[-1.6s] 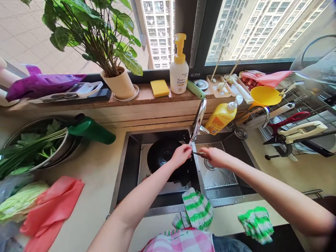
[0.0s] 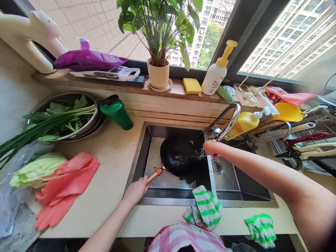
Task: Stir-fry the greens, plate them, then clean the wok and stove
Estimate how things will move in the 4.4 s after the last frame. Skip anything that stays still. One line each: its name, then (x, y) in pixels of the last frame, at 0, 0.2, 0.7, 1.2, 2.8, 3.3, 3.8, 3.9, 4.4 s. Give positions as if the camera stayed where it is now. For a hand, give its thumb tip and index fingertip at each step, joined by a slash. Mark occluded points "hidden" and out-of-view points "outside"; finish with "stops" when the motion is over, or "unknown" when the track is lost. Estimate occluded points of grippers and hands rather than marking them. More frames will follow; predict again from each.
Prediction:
black wok with wooden handle: (178, 155) (177, 156) (180, 156) (190, 152) (170, 169) (159, 169) (147, 169) (144, 170) (150, 176)
metal ladle with wooden handle: (194, 154) (194, 154) (194, 159) (201, 139) (230, 173) (223, 172) stops
steel wool scrubber: (189, 179) (189, 179) (189, 179) (189, 179) (189, 179) (186, 181) (180, 181) (181, 177) (185, 169)
left hand: (147, 185)/(147, 182) (147, 185)/(147, 182) (148, 186)/(148, 183) (169, 184)/(168, 185) (134, 248)/(135, 232) outside/(141, 247) unknown

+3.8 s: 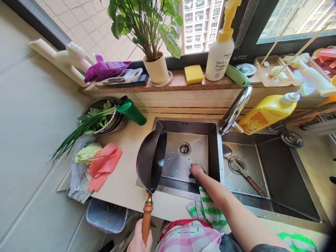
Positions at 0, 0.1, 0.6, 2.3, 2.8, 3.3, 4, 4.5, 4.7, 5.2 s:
black wok with wooden handle: (151, 159) (150, 159) (153, 163) hidden (175, 160) (178, 162) (180, 156) stops
steel wool scrubber: (193, 174) (194, 171) (196, 164) (179, 162) (179, 162) (185, 163) (183, 170) (186, 162) (184, 165) (183, 163)
green and white striped cloth: (298, 243) (298, 243) (298, 243) outside (278, 243) (284, 218) stops
right hand: (191, 173)/(191, 171) (193, 171)/(193, 169) (201, 164)/(200, 163) outside/(294, 243) (264, 214)/(270, 208) (192, 169)/(185, 164) (184, 174)/(183, 174) (184, 172)/(183, 172) (184, 171)/(182, 171) (183, 169)/(183, 172)

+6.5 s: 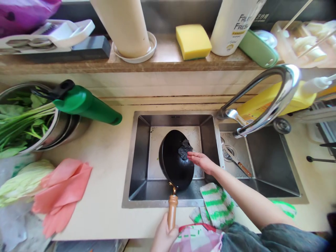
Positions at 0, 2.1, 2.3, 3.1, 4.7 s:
black wok with wooden handle: (176, 160) hidden (173, 168) (177, 160) (177, 154)
steel wool scrubber: (184, 150) hidden hidden (179, 168) (182, 151)
yellow and green sponge: (193, 41) (184, 40) (192, 64) (185, 163) (184, 151)
right hand: (191, 157)/(186, 154) (186, 42)/(187, 32) (196, 82)/(195, 63) (186, 167)/(184, 164) (183, 155)/(180, 151)

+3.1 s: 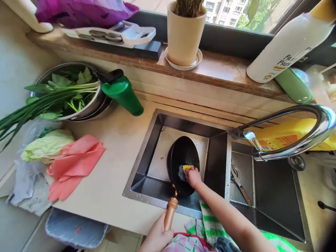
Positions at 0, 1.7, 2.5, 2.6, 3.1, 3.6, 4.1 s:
black wok with wooden handle: (183, 165) (183, 158) (192, 153) stops
steel wool scrubber: (182, 173) (187, 157) (190, 169) (198, 145) (198, 147) (191, 162) (185, 168)
yellow and green sponge: (187, 169) (188, 158) (193, 168) (198, 149) (200, 150) (194, 163) (188, 169)
left hand: (170, 233)/(175, 215) (172, 219)/(173, 209) (187, 196)/(183, 197) unknown
right hand: (188, 174)/(186, 170) (187, 161)/(185, 156) (193, 166)/(193, 169) (196, 160)/(194, 159) (193, 160)/(193, 157) (191, 166)/(189, 166) (190, 166)/(189, 170)

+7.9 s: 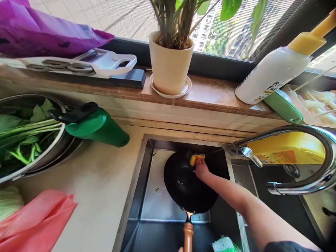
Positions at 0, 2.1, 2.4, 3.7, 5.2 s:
steel wool scrubber: (193, 158) (166, 178) (180, 199) (177, 187) (193, 189)
yellow and green sponge: (197, 160) (169, 176) (184, 198) (180, 185) (198, 190)
right hand: (191, 174)/(191, 167) (165, 173)/(163, 176) (186, 197)/(189, 200) (182, 189)/(181, 189) (199, 194)/(203, 198)

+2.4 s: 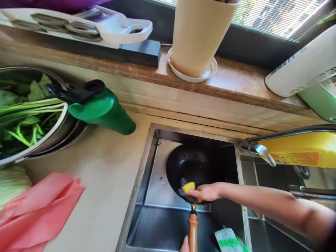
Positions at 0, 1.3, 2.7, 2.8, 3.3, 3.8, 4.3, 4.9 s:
steel wool scrubber: (184, 188) (181, 176) (197, 180) (201, 155) (202, 161) (175, 164) (183, 170) (184, 177)
yellow and green sponge: (188, 188) (184, 175) (201, 181) (205, 159) (206, 164) (178, 163) (187, 168) (187, 175)
right hand: (191, 187)/(193, 189) (187, 179)/(185, 179) (203, 185)/(206, 188) (203, 171)/(202, 166) (198, 173)/(198, 167) (177, 171)/(177, 166) (190, 176)/(189, 175) unknown

